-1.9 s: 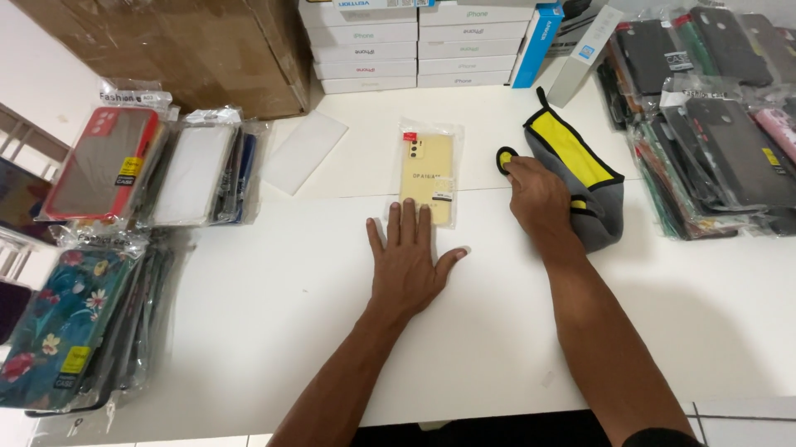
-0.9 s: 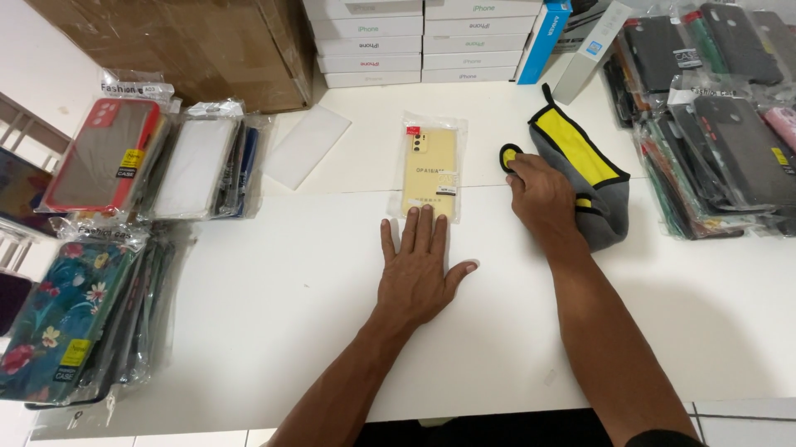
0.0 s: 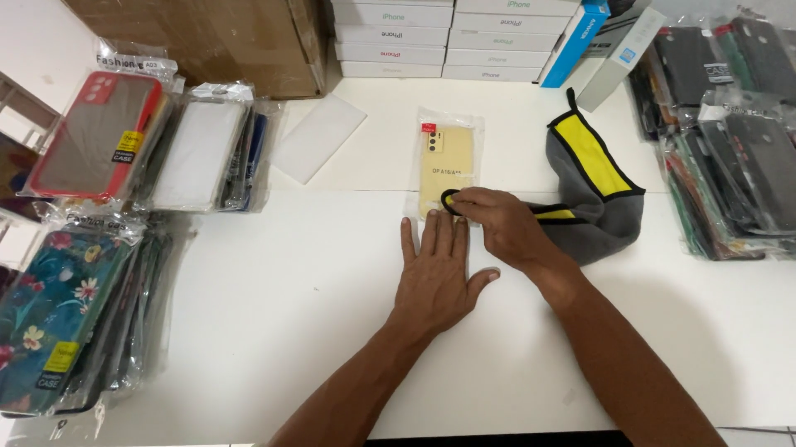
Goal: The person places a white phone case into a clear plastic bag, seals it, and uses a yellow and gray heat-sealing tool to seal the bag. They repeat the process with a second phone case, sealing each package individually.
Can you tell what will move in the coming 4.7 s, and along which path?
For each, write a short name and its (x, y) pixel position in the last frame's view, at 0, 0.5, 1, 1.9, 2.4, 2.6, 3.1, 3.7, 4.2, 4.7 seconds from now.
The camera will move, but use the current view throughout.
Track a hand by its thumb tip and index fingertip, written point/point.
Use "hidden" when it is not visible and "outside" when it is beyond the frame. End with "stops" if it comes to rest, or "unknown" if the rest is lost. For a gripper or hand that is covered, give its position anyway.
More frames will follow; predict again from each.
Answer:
gray and yellow cloth: (595, 191) (580, 183) (581, 183) (573, 181) (565, 178) (572, 176) (569, 179) (580, 180) stops
right hand: (474, 209)/(452, 206) (462, 151)/(445, 152) (440, 213)/(423, 213) (425, 164)/(413, 165) (445, 123)/(430, 122) (431, 212)/(419, 208) (444, 141)/(435, 143) (468, 177)/(460, 173) (468, 164)/(454, 167) (478, 166)/(465, 169)

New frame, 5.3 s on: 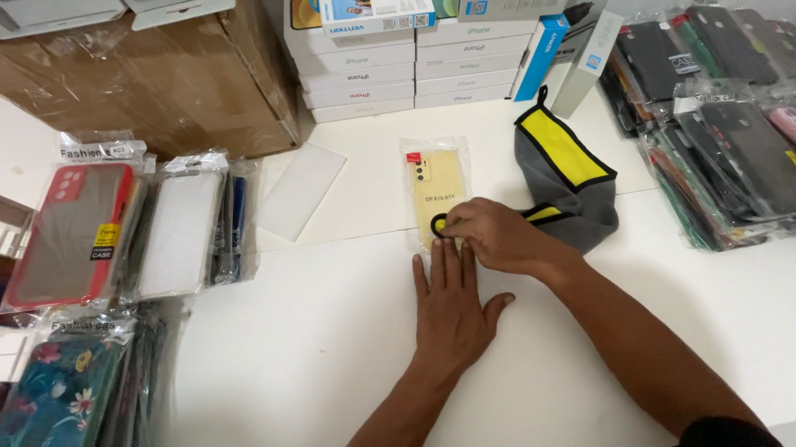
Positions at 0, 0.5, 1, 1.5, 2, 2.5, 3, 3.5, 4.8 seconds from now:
bagged phone case with yellow insert: (439, 195) (439, 195) (439, 195) (439, 195) (439, 195) (439, 195) (439, 195) (439, 195) (463, 214)
gray and yellow cloth: (570, 185) (558, 178) (559, 182) (552, 177) (554, 180) (562, 180) (580, 179) (572, 178) (566, 189)
left hand: (513, 293)/(467, 246) (509, 293)/(464, 245) (507, 293)/(464, 246) (508, 292)/(465, 244) (507, 291)/(465, 246) (507, 291)/(464, 245) (506, 289)/(468, 246) (505, 291)/(469, 251) (415, 190)/(416, 195)
right hand: (462, 230)/(441, 237) (438, 162)/(420, 162) (425, 204)/(413, 205) (432, 155)/(417, 150) (427, 193)/(408, 180) (458, 196)/(445, 201) (477, 232)/(460, 241) (484, 152)/(477, 148) (471, 214)/(463, 216)

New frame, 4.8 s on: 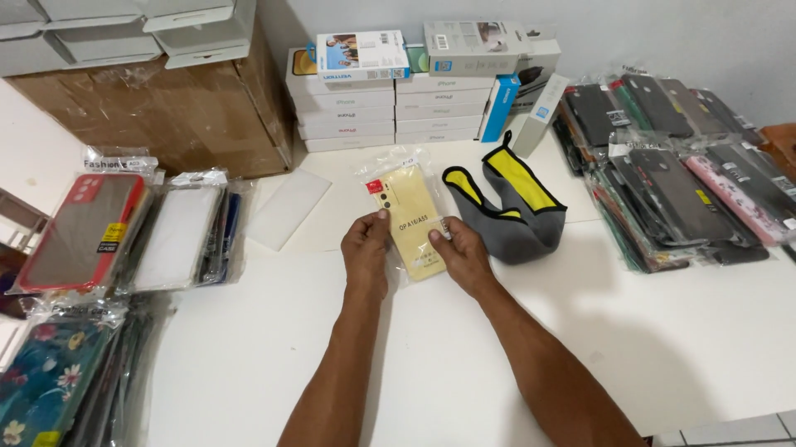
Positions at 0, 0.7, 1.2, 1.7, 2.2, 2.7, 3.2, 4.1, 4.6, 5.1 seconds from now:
bagged phone case with yellow insert: (412, 220) (435, 258) (428, 267) (419, 231) (401, 191) (415, 177) (405, 171) (397, 178) (401, 194) (377, 202)
left hand: (384, 208)/(386, 214) (438, 224)/(426, 225) (406, 206)/(412, 211) (396, 199)/(407, 206) (393, 205)/(386, 188) (403, 220)/(397, 207) (397, 217)/(391, 203) (387, 199)/(398, 206) (418, 211)/(385, 186) (386, 198)/(391, 194)
right hand: (430, 230)/(425, 233) (456, 204)/(450, 200) (458, 203)/(448, 210) (438, 207)/(430, 222) (420, 233)/(420, 210) (430, 220)/(431, 206) (434, 223)/(433, 211) (437, 224)/(434, 220) (422, 224)/(423, 216) (415, 226)/(435, 196)

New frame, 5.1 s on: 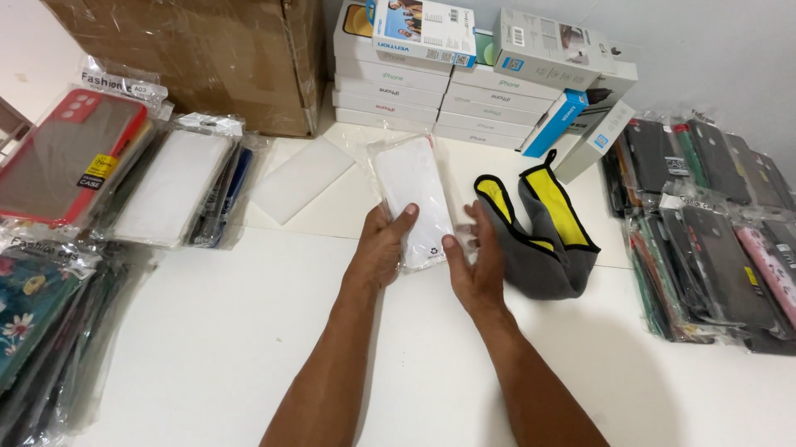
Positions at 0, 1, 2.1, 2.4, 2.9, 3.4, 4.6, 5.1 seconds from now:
bagged phone case with yellow insert: (414, 201) (453, 190) (444, 265) (438, 252) (435, 229) (438, 203) (725, 261) (711, 242)
left hand: (424, 199)/(427, 194) (427, 217)/(425, 197) (440, 227)/(434, 230) (427, 211)/(423, 217) (413, 193)/(412, 201) (422, 195)/(407, 186) (724, 283)/(712, 235) (718, 268)/(711, 247)
right hand: (449, 237)/(475, 207) (462, 229)/(454, 238) (477, 217)/(468, 239) (469, 223)/(464, 248) (484, 229)/(427, 231) (448, 259)/(457, 216) (712, 298)/(746, 285) (711, 278)/(720, 273)

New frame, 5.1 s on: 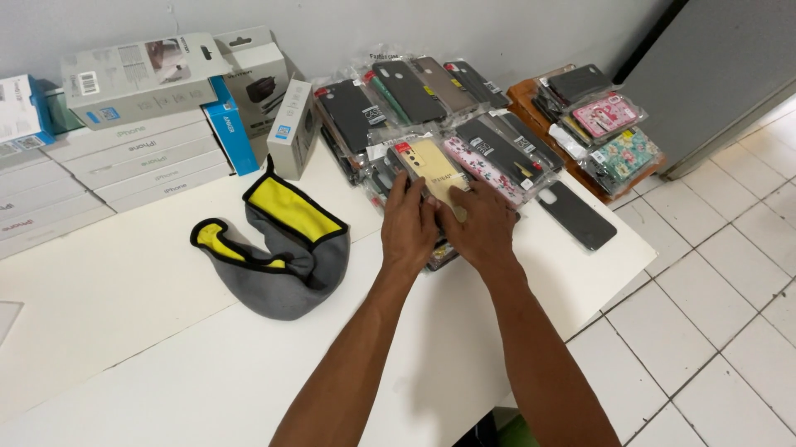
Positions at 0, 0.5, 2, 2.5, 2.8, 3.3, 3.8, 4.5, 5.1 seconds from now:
bagged phone case with yellow insert: (432, 170) (399, 192) stops
bagged clear phone case with white insert: outside outside outside outside outside outside outside outside (99, 314)
left hand: (430, 198)/(422, 180) (374, 222)/(375, 203) (120, 356)/(127, 349) (22, 398)/outside outside outside outside outside outside
right hand: (437, 205)/(448, 192) (390, 219)/(393, 188) (142, 359)/(138, 351) (135, 363)/(140, 351) (135, 364)/(141, 351) (137, 360)/(142, 350) (138, 359)/(142, 351) (137, 358)/(141, 350) (143, 317)/(147, 302)

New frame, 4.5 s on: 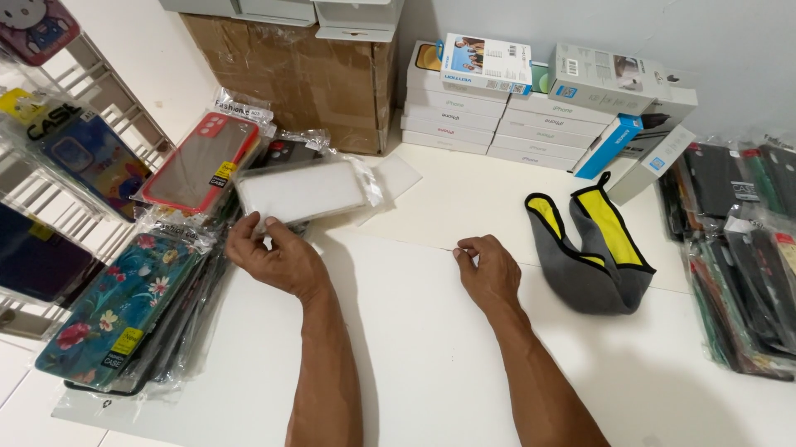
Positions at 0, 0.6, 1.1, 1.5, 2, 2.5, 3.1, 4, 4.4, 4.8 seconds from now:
bagged clear phone case with white insert: (306, 192) (452, 209) (502, 235) (498, 247) (485, 219) (488, 222) (490, 226) (481, 193) (463, 204) (486, 234)
left hand: (270, 221)/(258, 217) (409, 223)/(381, 200) (482, 258)/(466, 224) (475, 250)/(475, 237) (467, 232)/(465, 226) (465, 236)/(464, 230) (467, 237)/(468, 233) (457, 226)/(447, 209) (456, 223)/(451, 211) (470, 246)/(467, 234)
right hand: (460, 252)/(461, 249) (497, 230)/(495, 222) (560, 217)/(552, 215) (546, 213)/(535, 210) (506, 221)/(496, 220) (525, 228)/(502, 235) (516, 221)/(506, 227) (495, 228)/(489, 230) (484, 240)/(479, 243) (511, 219)/(500, 224)

